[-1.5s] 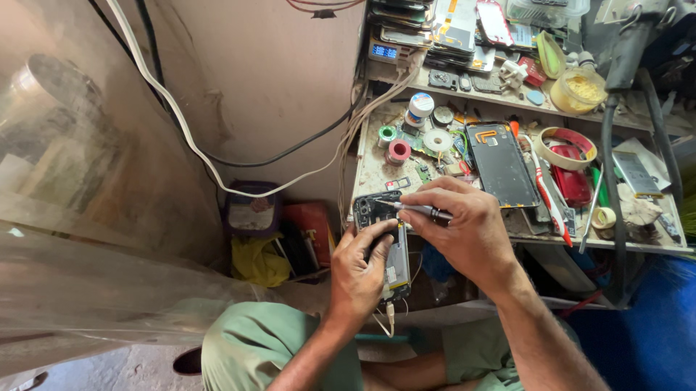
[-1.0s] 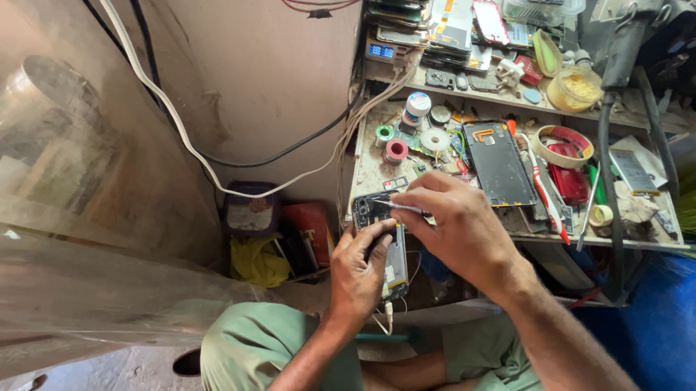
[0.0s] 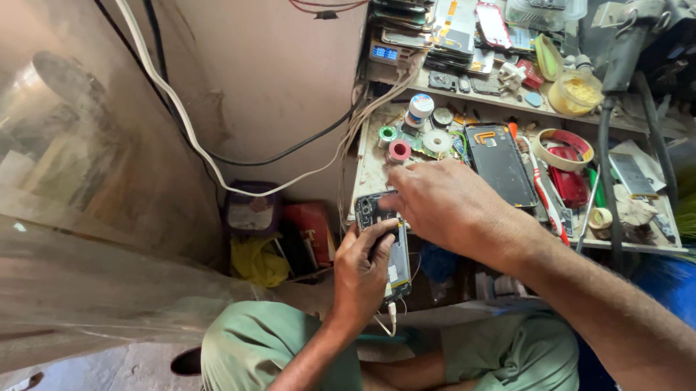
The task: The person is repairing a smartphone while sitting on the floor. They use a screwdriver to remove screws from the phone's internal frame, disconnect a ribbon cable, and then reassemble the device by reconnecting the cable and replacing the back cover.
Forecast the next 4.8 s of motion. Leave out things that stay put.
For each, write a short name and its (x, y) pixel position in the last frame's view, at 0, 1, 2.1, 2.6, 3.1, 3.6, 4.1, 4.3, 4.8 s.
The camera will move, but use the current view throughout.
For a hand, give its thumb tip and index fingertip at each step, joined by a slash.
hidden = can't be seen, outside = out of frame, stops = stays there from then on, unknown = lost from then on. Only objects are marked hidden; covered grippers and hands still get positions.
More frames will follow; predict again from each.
silver precision screwdriver: hidden hidden hidden (467, 208) (454, 214) (454, 209) (439, 207) stops
right hand: (389, 208)/(393, 182) (383, 204)/(385, 174) (385, 202)/(390, 175) (448, 209)/(456, 198) (441, 214)/(448, 204) (440, 214)/(445, 199) (427, 212)/(426, 198) (426, 214)/(426, 198) (426, 207)/(427, 191)

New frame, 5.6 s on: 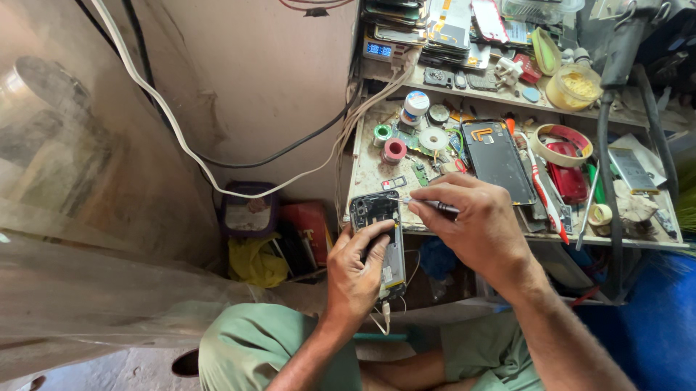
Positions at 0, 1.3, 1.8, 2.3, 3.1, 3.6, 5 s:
silver precision screwdriver: (433, 204) hidden hidden hidden hidden (460, 105) (507, 186)
small white jar with blue and red label: (415, 108) (415, 108) (415, 108) (415, 108) (419, 98) (447, 118) (411, 176)
right hand: (413, 207)/(413, 193) (393, 203)/(412, 197) (391, 206)/(413, 198) (390, 207)/(406, 193) (404, 116)/(428, 85) (435, 136)/(439, 119) (493, 212)/(498, 181)

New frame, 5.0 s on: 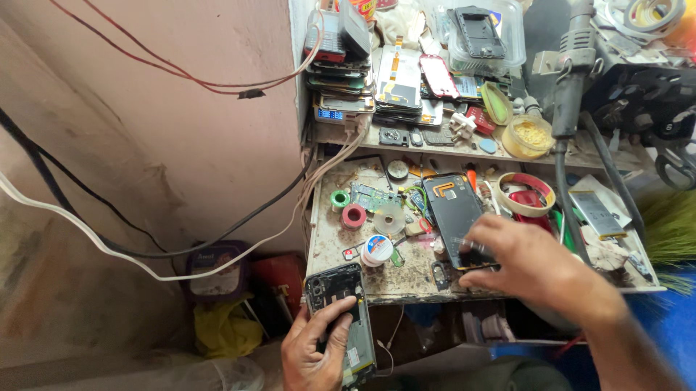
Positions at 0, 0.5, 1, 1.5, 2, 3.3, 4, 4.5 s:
silver precision screwdriver: (474, 249) (507, 271) (517, 288) (535, 274) (449, 208) (411, 190) (387, 182) hidden
black display panel with orange flex cable: (459, 218) (482, 225) (499, 233) (524, 224) (503, 210) stops
green circuit board: (372, 198) (372, 198) (372, 198) (372, 198) (372, 198) (388, 211) (418, 224) (418, 224)
right hand: (464, 278)/(465, 243) (491, 280)/(499, 264) (509, 297)/(512, 279) (524, 279)/(529, 263) (440, 218)/(437, 199) (399, 222)/(409, 202) (381, 194)/(369, 172) (380, 175)/(361, 159)

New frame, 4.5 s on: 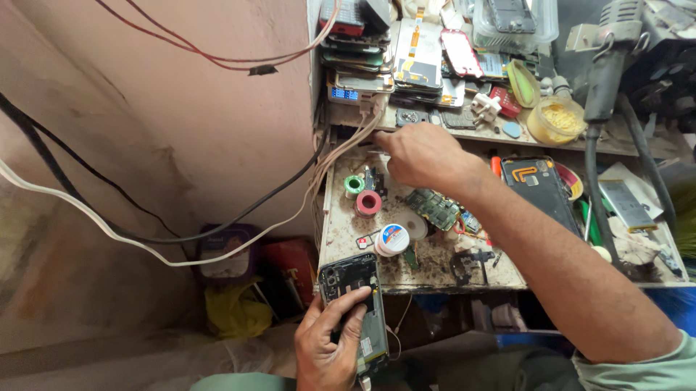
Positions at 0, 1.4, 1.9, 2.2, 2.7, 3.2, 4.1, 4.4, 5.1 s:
black smartphone with open back: (355, 313) (355, 315) (355, 313) (353, 313) (353, 312) (358, 317) (365, 329) (363, 328) (362, 324)
silver precision screwdriver: hidden (459, 123) (422, 103) (415, 101) (433, 86) (414, 311) (413, 337) (411, 331) (419, 333)
white charging cable: (367, 384) hidden hidden (364, 384) (367, 388) outside outside outside outside
left hand: (364, 310)/(365, 290) (362, 314)/(365, 295) (362, 313)/(365, 293) (362, 312)/(363, 292) (363, 310)/(362, 290) (366, 311)/(365, 292) (363, 318)/(368, 311) (356, 312)/(363, 309) (358, 313)/(363, 307)
right hand: (401, 160)/(381, 142) (440, 133)/(442, 128) (415, 115)/(418, 106) (411, 111)/(418, 108) (421, 93)/(433, 95) (393, 305)/(397, 296) (376, 324)/(375, 310) (405, 347)/(395, 305) (411, 343)/(408, 319)

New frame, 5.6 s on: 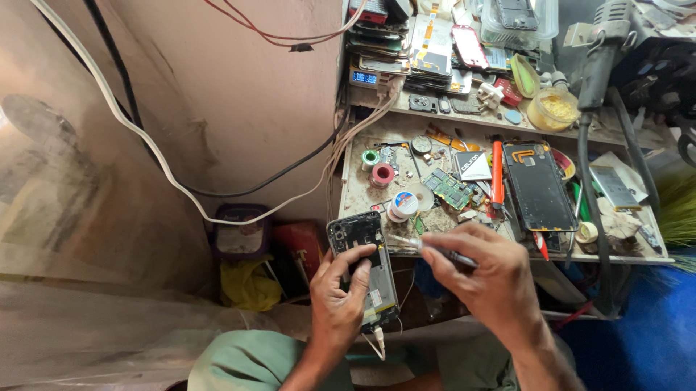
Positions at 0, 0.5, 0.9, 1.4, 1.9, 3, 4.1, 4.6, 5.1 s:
silver precision screwdriver: (437, 250) (428, 225) (420, 223) (396, 217) hidden hidden (572, 234) (449, 215) (446, 216)
white charging cable: (380, 340) (376, 339) (376, 338) (375, 337) (375, 338) (376, 338) (373, 340) (378, 346) (394, 349)
left hand: (367, 263)/(371, 249) (367, 264)/(372, 250) (368, 264)/(373, 248) (367, 262)/(372, 248) (368, 263)/(373, 249) (368, 263)/(372, 249) (359, 259)/(337, 217) (366, 267)/(345, 235) (377, 275)/(353, 244)
right hand: (428, 252)/(427, 237) (412, 227)/(412, 213) (405, 227)/(406, 215) (389, 231)/(403, 205) (390, 223)/(396, 201) (384, 226)/(381, 192) (545, 231)/(554, 218) (442, 221)/(450, 211) (392, 329)/(405, 298)

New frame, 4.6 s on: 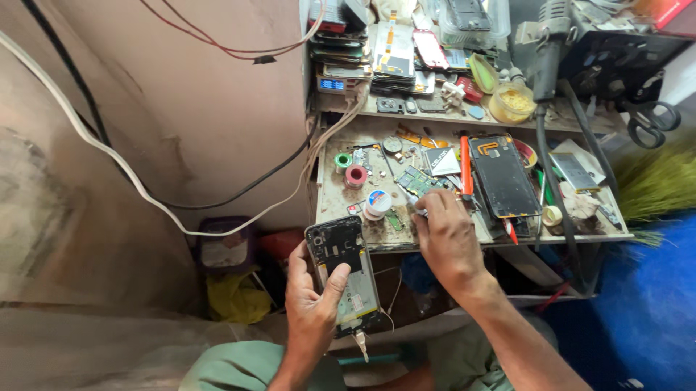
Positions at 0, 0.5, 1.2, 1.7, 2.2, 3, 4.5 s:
black smartphone with open back: (343, 274) (354, 272) (380, 288) (391, 294) (391, 293) (388, 283) (387, 282)
white charging cable: (362, 344) (378, 345) (388, 365) (391, 366) (385, 365) hidden (366, 364)
left hand: (344, 269)/(322, 239) (356, 275)/(331, 247) (404, 309)/(365, 242) (421, 319)/(384, 242) (418, 322)/(378, 245) (416, 317)/(355, 243) (414, 318)/(359, 237)
right hand: (416, 217)/(421, 206) (375, 326)/(385, 294) (405, 311)/(400, 306) (419, 299)/(411, 306) (418, 300)/(414, 309) (420, 296)/(415, 303) (413, 299)/(406, 302)

